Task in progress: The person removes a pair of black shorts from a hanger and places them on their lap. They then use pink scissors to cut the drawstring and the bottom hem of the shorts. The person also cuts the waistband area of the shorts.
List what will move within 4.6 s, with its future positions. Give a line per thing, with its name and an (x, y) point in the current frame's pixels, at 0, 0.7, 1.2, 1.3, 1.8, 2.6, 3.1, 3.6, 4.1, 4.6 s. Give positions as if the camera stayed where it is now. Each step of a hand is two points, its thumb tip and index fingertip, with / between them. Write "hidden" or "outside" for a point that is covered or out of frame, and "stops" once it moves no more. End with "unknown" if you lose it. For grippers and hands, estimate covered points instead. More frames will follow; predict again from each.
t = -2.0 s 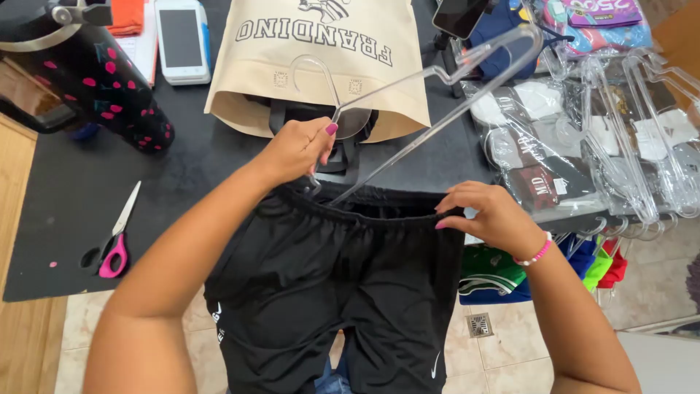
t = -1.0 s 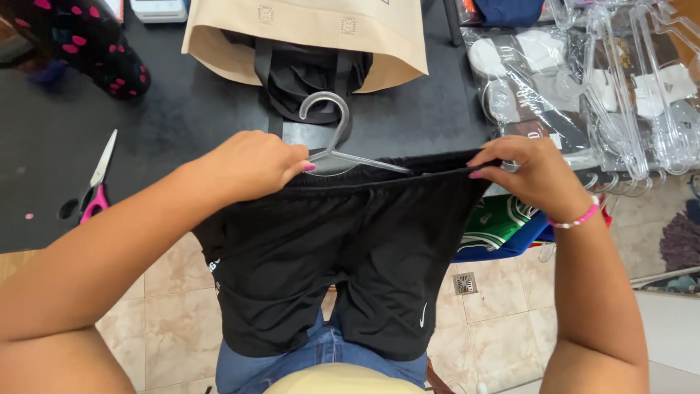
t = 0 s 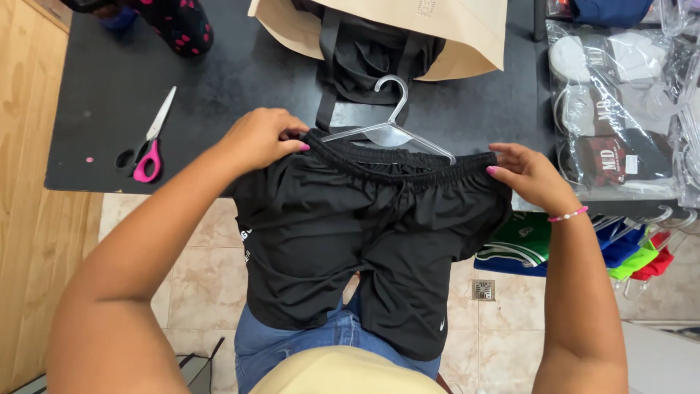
black Nike shorts: (359, 232) (361, 233) (358, 231) (358, 232) (356, 228) (354, 227) (355, 226) (361, 237) (353, 253) (357, 260)
clear plastic hanger: (389, 131) (385, 137) (385, 137) (385, 137) (385, 137) (385, 137) (385, 137) (383, 137) (396, 170) (420, 185)
left hand: (301, 146)/(304, 134) (345, 176)/(338, 177) (399, 207)/(386, 206) (395, 208)/(387, 208) (392, 216)/(392, 220) (395, 246)/(396, 251) (395, 248)/(395, 251) (302, 155)/(294, 146) (314, 171)/(319, 158) (305, 182)/(318, 166)
right hand: (494, 173)/(491, 146) (479, 163)/(478, 157) (402, 204)/(395, 201) (402, 200)/(394, 199) (414, 199)/(385, 199) (417, 187)/(385, 191) (415, 192)/(387, 189) (464, 184)/(472, 166) (459, 217)/(462, 198) (486, 228)/(490, 216)

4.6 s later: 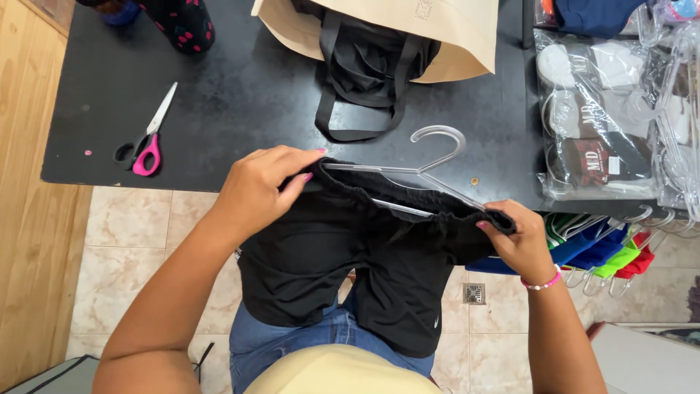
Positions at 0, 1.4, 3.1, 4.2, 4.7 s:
black Nike shorts: (355, 252) (387, 251) outside (478, 353) (483, 268)
clear plastic hanger: (418, 178) (418, 186) outside (493, 337) (541, 245)
left hand: (307, 174)/(320, 159) (310, 186)/(307, 182) outside (467, 294)/(482, 283) (435, 289)/(448, 287)
right hand: (479, 223)/(483, 212) (509, 208)/(514, 191) outside (491, 377)/(486, 360) (521, 271)/(520, 257)

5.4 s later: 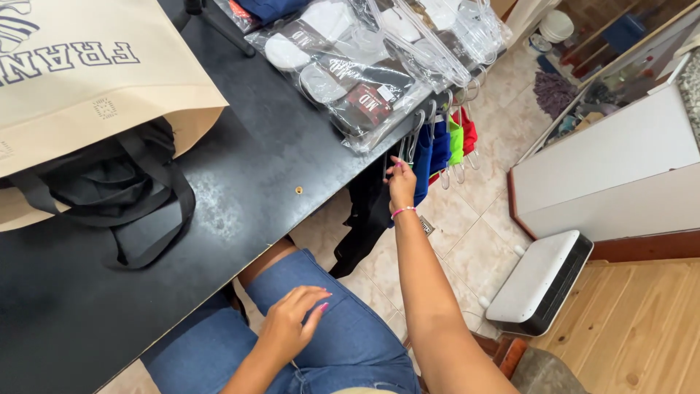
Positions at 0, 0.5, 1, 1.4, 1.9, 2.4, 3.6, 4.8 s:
black Nike shorts: (366, 213) (367, 206) (368, 204) (335, 227) stops
dark Adidas shorts with orange zipper pull: (104, 177) (104, 177) (104, 177) (104, 177) (104, 177) (99, 169) (84, 167) outside
beige tote bag with black handles: (93, 88) (93, 88) (93, 88) (93, 88) (93, 88) (40, 87) (2, 104) (10, 94)
left hand: (325, 306)/(328, 296) (323, 301)/(328, 295) (324, 304)/(327, 300) (213, 294)/(215, 294) (41, 220)/(6, 208) (27, 176)/(37, 188) (185, 139)/(176, 135) outside
right hand: (399, 161)/(392, 156) (396, 158)/(393, 154) (402, 166)/(411, 154) (394, 175)/(397, 170) (161, 177)/(167, 152) (26, 107)/outside outside (34, 105)/(86, 118)

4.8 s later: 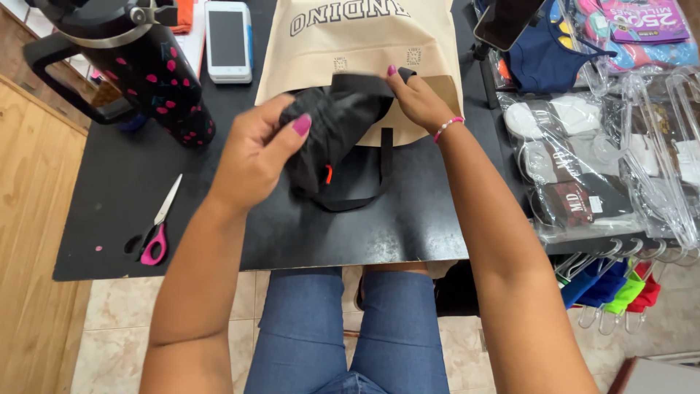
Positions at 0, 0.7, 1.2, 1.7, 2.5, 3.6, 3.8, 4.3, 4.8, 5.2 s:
dark Adidas shorts with orange zipper pull: (328, 131) (181, 130) (109, 227) (345, 278) (351, 284) (345, 282) (341, 285) (339, 296) (331, 298) (332, 301)
beige tote bag with black handles: (359, 49) (377, 45) (346, 102) stops
left hand: (305, 118)/(298, 133) outside/(249, 19) (318, 53)/(308, 71) (390, 164)/(368, 193) (357, 200)/(360, 200) (356, 237)/(357, 240) (350, 233)/(351, 238) (348, 230)/(347, 232) (197, 230)/(188, 224) (147, 247)/(137, 245)
right hand: (387, 66)/(399, 89) (389, 73)/(385, 95) (307, 239)/(299, 127) (401, 267)/(376, 245) (413, 236)/(391, 252) (383, 256)/(380, 272) (375, 250)/(381, 255) (353, 248)/(350, 227) (354, 249)/(352, 247) (363, 255)/(364, 259)

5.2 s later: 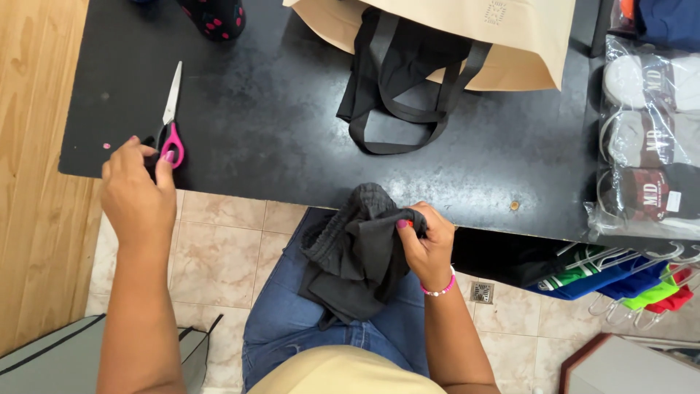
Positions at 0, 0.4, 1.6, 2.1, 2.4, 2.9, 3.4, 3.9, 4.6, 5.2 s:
dark Adidas shorts with orange zipper pull: (355, 254) (351, 259) (349, 269) (356, 265) (367, 255) (380, 248) (422, 282) (442, 362) (396, 183) (390, 205)
pink and black scissors: (168, 123) (173, 128) (306, 250) (175, 122) (183, 122) (185, 139) stops
left hand: (163, 158)/(152, 155) (163, 163)/(151, 153) (281, 278)/(268, 270) (178, 146)/(147, 140) (176, 142)/(161, 128) (340, 224)/(341, 228) (392, 333)/(385, 291) (255, 343)/(295, 318) (328, 50)/(323, 48) (252, 267)/(241, 260)
right hand: (403, 217)/(402, 220) (392, 220)/(394, 226) (369, 231)/(365, 226) (406, 241)/(405, 246) (425, 223)/(429, 216) (446, 231)/(451, 201) (527, 281)/(526, 272) outside/(663, 365) (528, 133)/(537, 120) (482, 315)/(472, 312)

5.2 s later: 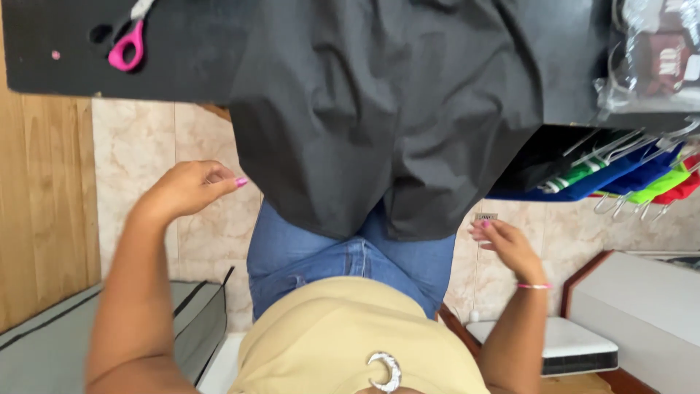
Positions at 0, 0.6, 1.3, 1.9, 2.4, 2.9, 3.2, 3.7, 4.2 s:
dark Adidas shorts with orange zipper pull: (383, 104) (380, 106) (405, 88) (402, 99) (407, 92) (416, 94) (429, 100) (430, 95) (434, 92)
left hand: (242, 181)/(231, 178) (202, 139)/(207, 146) (398, 212)/(408, 206) (297, 51)/(301, 38) unknown
right hand: (487, 217)/(477, 218) (557, 221)/(569, 213) (411, 153)/(419, 119) (392, 129)/(388, 128) (394, 140)/(385, 130) (461, 145)/(443, 137) (492, 155)/(472, 144) (450, 139)/(453, 126) (385, 108)/(389, 110)

